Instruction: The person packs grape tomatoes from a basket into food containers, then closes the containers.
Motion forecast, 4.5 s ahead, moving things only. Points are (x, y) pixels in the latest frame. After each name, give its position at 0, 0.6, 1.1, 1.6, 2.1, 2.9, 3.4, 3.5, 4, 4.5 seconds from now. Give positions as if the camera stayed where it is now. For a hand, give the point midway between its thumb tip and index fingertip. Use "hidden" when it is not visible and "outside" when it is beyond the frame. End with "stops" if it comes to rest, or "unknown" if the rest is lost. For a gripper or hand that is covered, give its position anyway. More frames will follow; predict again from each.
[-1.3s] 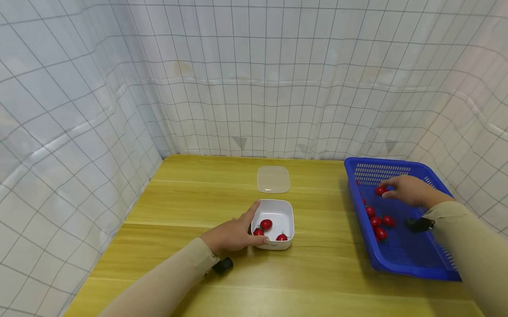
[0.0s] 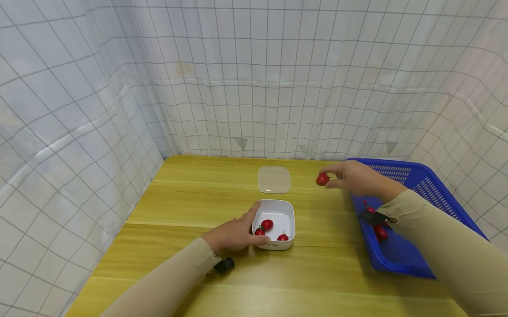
red grape tomato: (322, 180) (301, 193) (291, 201) (287, 204) (285, 205) (284, 207) (282, 219) stops
right hand: (313, 180) (292, 195) (283, 204) (278, 207) (277, 208) (276, 209) (276, 208) (279, 203) (338, 181) (375, 214)

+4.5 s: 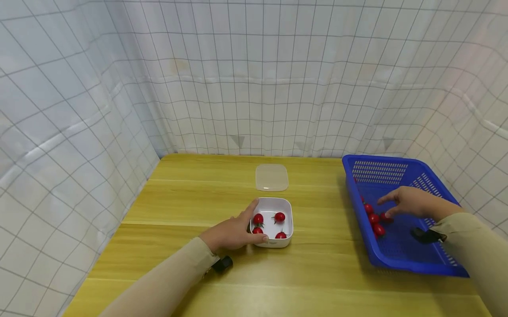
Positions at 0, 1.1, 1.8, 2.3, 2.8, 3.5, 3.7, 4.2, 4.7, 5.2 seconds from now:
red grape tomato: (386, 217) (390, 221) (391, 218) (394, 217) (386, 199) (344, 187) (330, 186) (302, 192) (284, 202) (279, 206)
right hand: (372, 211) (378, 224) (383, 222) (384, 219) (374, 201) (330, 190) (317, 191) (291, 197) (274, 208) (269, 210)

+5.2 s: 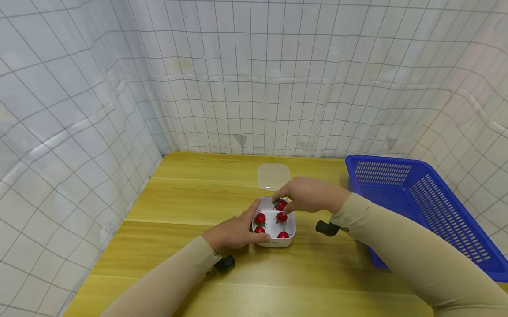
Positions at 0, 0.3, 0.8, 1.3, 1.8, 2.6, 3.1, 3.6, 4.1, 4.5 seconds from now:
red grape tomato: (281, 205) (280, 206) (280, 206) (278, 209) (276, 211) (271, 229) stops
right hand: (271, 210) (270, 210) (268, 210) (267, 211) (265, 214) (325, 164) (351, 176) (349, 182) stops

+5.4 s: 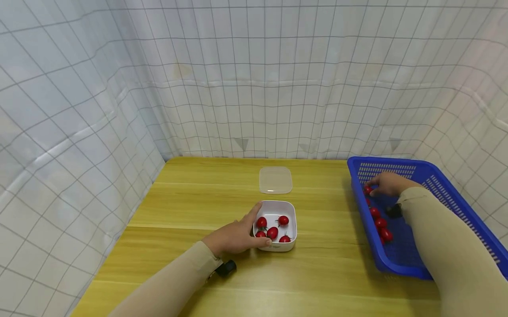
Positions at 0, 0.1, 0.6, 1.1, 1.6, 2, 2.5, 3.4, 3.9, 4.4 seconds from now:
red grape tomato: (367, 190) (368, 190) (368, 189) (368, 189) (368, 190) (368, 189) (377, 172) (294, 190) (282, 200) (275, 214)
right hand: (360, 191) (360, 192) (360, 192) (360, 192) (360, 192) (360, 192) (367, 174) (285, 194) (272, 205) (271, 205)

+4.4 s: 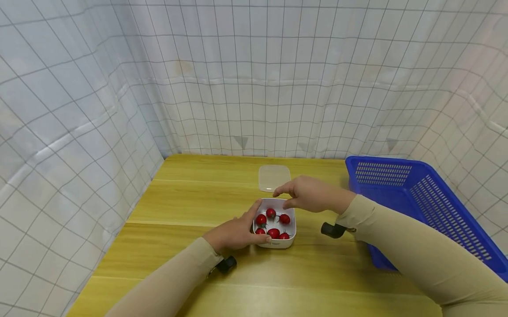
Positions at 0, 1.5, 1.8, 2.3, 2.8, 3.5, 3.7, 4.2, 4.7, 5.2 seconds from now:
red grape tomato: hidden hidden hidden hidden (363, 191) (362, 190) (362, 189) (363, 186) (346, 166) (291, 200)
right hand: (270, 203) (351, 190) (351, 190) (350, 190) (353, 193) (353, 192) (353, 192) (353, 189) (334, 168) (281, 204)

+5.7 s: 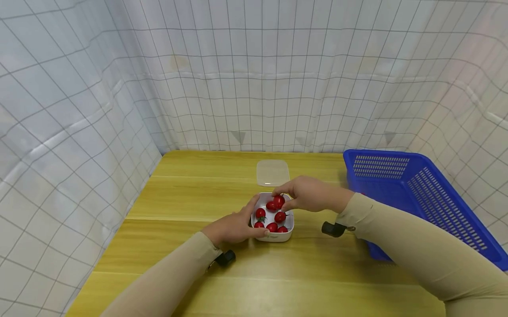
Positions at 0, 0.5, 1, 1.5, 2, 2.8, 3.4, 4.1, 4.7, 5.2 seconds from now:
red grape tomato: (279, 201) (271, 217) stops
right hand: (268, 205) (267, 202) (322, 177) (366, 195) (361, 201) (369, 199) stops

